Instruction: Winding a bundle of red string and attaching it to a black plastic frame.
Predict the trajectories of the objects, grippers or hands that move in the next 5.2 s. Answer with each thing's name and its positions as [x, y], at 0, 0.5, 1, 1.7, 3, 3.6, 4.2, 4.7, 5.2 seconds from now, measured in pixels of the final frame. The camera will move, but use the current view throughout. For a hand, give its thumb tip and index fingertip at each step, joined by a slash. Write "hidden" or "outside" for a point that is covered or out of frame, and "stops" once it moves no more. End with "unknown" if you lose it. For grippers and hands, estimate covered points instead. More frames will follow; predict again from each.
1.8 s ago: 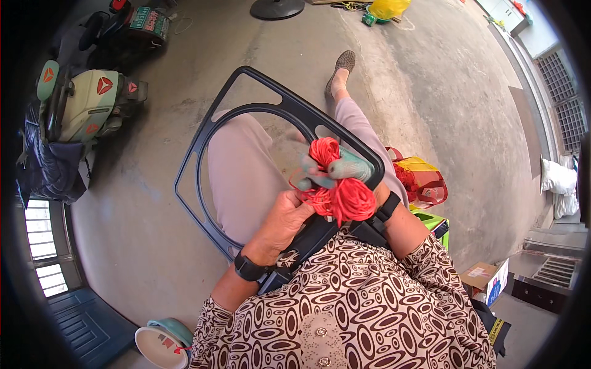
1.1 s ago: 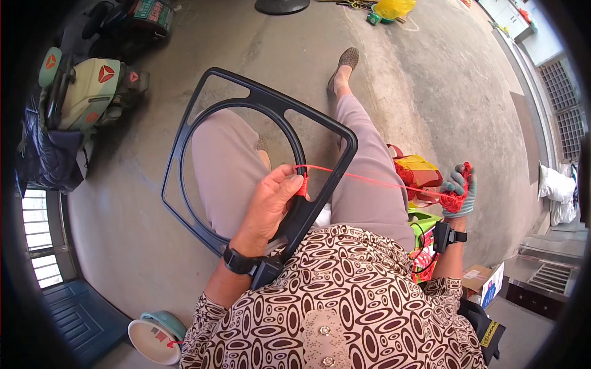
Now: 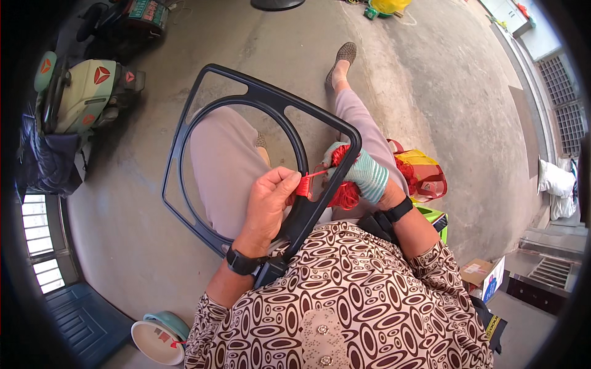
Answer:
black plastic frame: [296, 142] [307, 140] [302, 125] [296, 140] [298, 142] [304, 143] [298, 138] stops
bundle of red string: [344, 184] [334, 145] [309, 168] [457, 184] [336, 152] [338, 172] [411, 174] stops
left hand: [295, 174]/[300, 181] [309, 179]/[319, 185] [317, 182]/[321, 177] [300, 176]/[307, 178] [298, 174]/[304, 181] [305, 174]/[311, 179] [304, 172]/[315, 178] [313, 180]/[317, 188] [302, 170]/[314, 182]
right hand: [328, 174]/[327, 166] [324, 139]/[333, 123] [322, 134]/[289, 137] [480, 150]/[469, 152] [321, 166]/[317, 158] [326, 187]/[334, 193] [396, 176]/[398, 173] [404, 179]/[410, 174] [402, 181]/[409, 174]

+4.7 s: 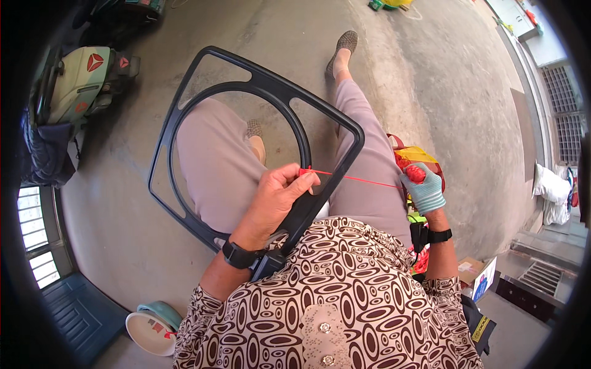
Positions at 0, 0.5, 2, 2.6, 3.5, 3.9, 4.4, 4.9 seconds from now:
bundle of red string: [414, 174] [411, 176] [378, 141] [460, 192] [447, 185] [447, 183] [366, 178] [341, 179]
left hand: [312, 176]/[316, 184] [301, 166]/[313, 178] [310, 174]/[316, 186] [304, 178]/[309, 176] [295, 169]/[302, 180] [297, 169]/[306, 178] [301, 174]/[305, 182] [300, 172]/[303, 182]
right hand: [402, 176]/[409, 171] [401, 178]/[408, 172] [405, 125]/[392, 118] [476, 170]/[464, 165] [459, 163]/[448, 162] [462, 158]/[450, 157] [352, 161]/[350, 151] [327, 173]/[324, 168]

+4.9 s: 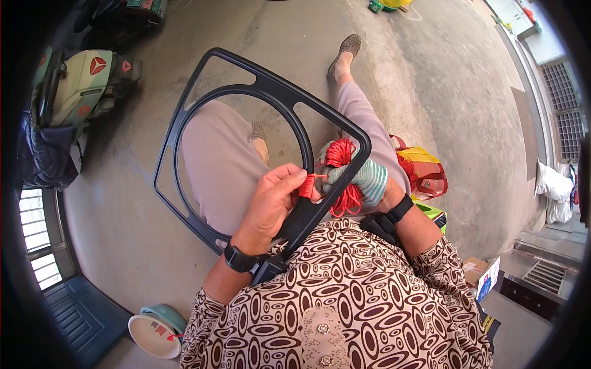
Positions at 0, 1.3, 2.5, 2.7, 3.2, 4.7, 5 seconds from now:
black plastic frame: [301, 133] [304, 122] [303, 136] [316, 132] [307, 120] [318, 131] [310, 122]
bundle of red string: [344, 179] [337, 173] [408, 174] [346, 133] [346, 179] [291, 146] [335, 177]
left hand: [302, 173]/[305, 182] [313, 182]/[321, 181] [304, 171]/[307, 180] [319, 176]/[323, 185] [318, 181]/[325, 174] [321, 179]/[333, 183] [322, 185]/[329, 177]
right hand: [329, 173]/[326, 169] [328, 147]/[293, 137] [412, 151]/[403, 152] [348, 121]/[349, 110] [339, 135]/[298, 119] [324, 119]/[315, 115] [335, 144]/[289, 130]

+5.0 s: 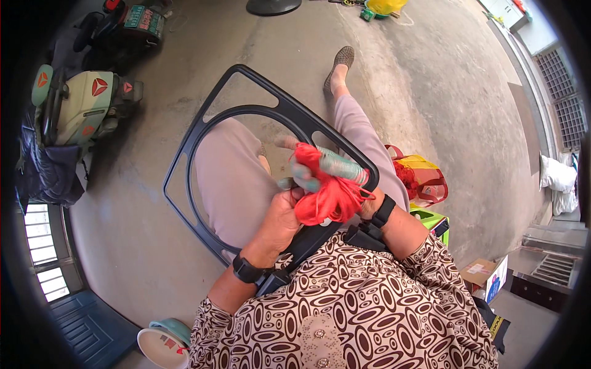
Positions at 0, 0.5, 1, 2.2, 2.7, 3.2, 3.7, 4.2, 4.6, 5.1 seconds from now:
black plastic frame: [304, 139] [297, 150] [299, 154] [299, 146] [295, 140] [299, 154] [300, 154] [299, 154] [289, 151] [308, 145]
bundle of red string: [328, 191] [325, 183] [426, 190] [331, 190] [326, 194] [337, 180] [365, 190] [406, 169] [415, 167] [319, 194]
left hand: [318, 199]/[325, 191] [303, 195]/[309, 202] [301, 187]/[311, 194] [310, 193]/[319, 198] [307, 190]/[317, 196] [303, 189]/[310, 189] [303, 189]/[305, 192] [299, 184]/[303, 191] [293, 185]/[300, 191] [317, 198]/[327, 198]
right hand: [325, 160]/[283, 149] [326, 166]/[315, 156] [457, 164]/[438, 163] [326, 165]/[307, 156] [316, 177]/[295, 165] [349, 179]/[346, 172] [377, 163]/[357, 154] [433, 148]/[415, 149] [419, 143]/[416, 145] [318, 146]/[290, 152]

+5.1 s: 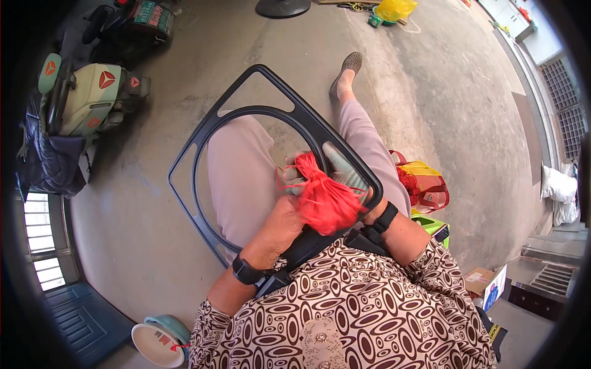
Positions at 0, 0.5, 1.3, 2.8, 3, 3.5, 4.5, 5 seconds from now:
black plastic frame: [314, 147] [290, 156] [297, 155] [308, 153] [303, 153] [309, 154] [306, 154] [301, 156]
bundle of red string: [323, 196] [324, 190] [424, 189] [383, 175] [440, 196] [381, 162] [374, 180] [420, 190]
left hand: [322, 200]/[331, 201] [300, 196]/[308, 205] [299, 182]/[304, 189] [311, 193]/[316, 201] [307, 190]/[311, 198] [310, 192]/[312, 199] [308, 190]/[314, 198] [302, 184]/[306, 192]
right hand: [325, 148]/[295, 153] [318, 175]/[305, 165] [432, 163]/[421, 160] [394, 145]/[375, 146] [455, 167]/[438, 164] [381, 153]/[385, 142] [384, 168]/[367, 162] [433, 167]/[414, 165]

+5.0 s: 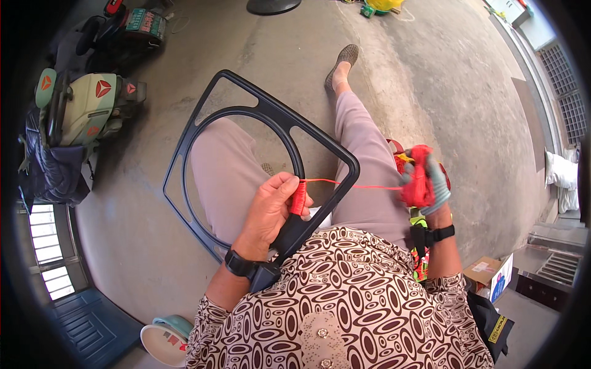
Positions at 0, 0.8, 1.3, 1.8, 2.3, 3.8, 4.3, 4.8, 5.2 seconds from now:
black plastic frame: [292, 149] [294, 135] [299, 145] [297, 148] [304, 145] [302, 147] [306, 148] stops
bundle of red string: [418, 179] [324, 188] [325, 178] [432, 184] [298, 150] [374, 181] stops
left hand: [293, 177]/[299, 185] [304, 187]/[313, 184] [303, 183]/[310, 190] [297, 180]/[305, 182] [307, 185]/[310, 192] [302, 178]/[319, 183] [303, 185]/[318, 193] [318, 202]/[316, 206] [314, 203]/[320, 207]
right hand: [430, 155]/[412, 154] [332, 162]/[279, 146] [327, 185]/[325, 163] [448, 154]/[431, 154] [319, 131]/[319, 124] [355, 180]/[356, 186] [356, 183]/[360, 181] stops

